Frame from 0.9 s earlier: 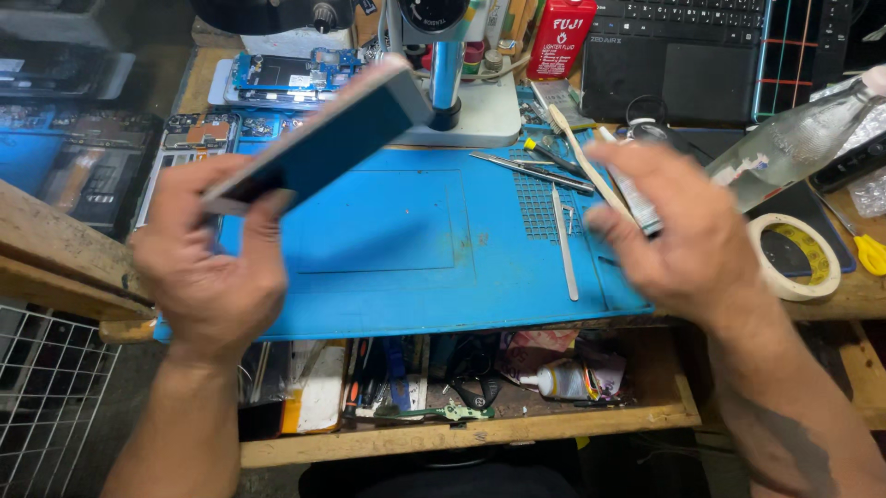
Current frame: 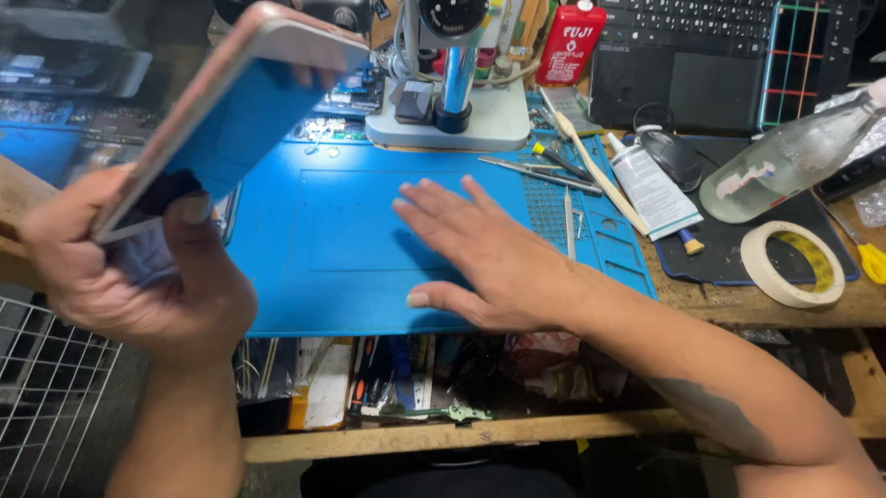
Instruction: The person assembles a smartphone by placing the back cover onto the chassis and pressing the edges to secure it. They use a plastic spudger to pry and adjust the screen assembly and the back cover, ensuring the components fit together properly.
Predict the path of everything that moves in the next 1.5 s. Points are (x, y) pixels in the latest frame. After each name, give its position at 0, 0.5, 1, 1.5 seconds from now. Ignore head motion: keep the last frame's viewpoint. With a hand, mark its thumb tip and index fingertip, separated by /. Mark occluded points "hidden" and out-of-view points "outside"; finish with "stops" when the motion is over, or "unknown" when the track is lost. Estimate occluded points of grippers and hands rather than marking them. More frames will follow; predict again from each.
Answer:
rose-gold smartphone with white bezel: (228, 122) (147, 122) (106, 270) (272, 369)
left hand: (196, 195)/(133, 191) (170, 314)/(151, 288) (163, 400)/(182, 373) (191, 398)/(223, 369)
right hand: (416, 310)/(398, 214) (681, 357)/(713, 298) (786, 385)/(777, 362) outside

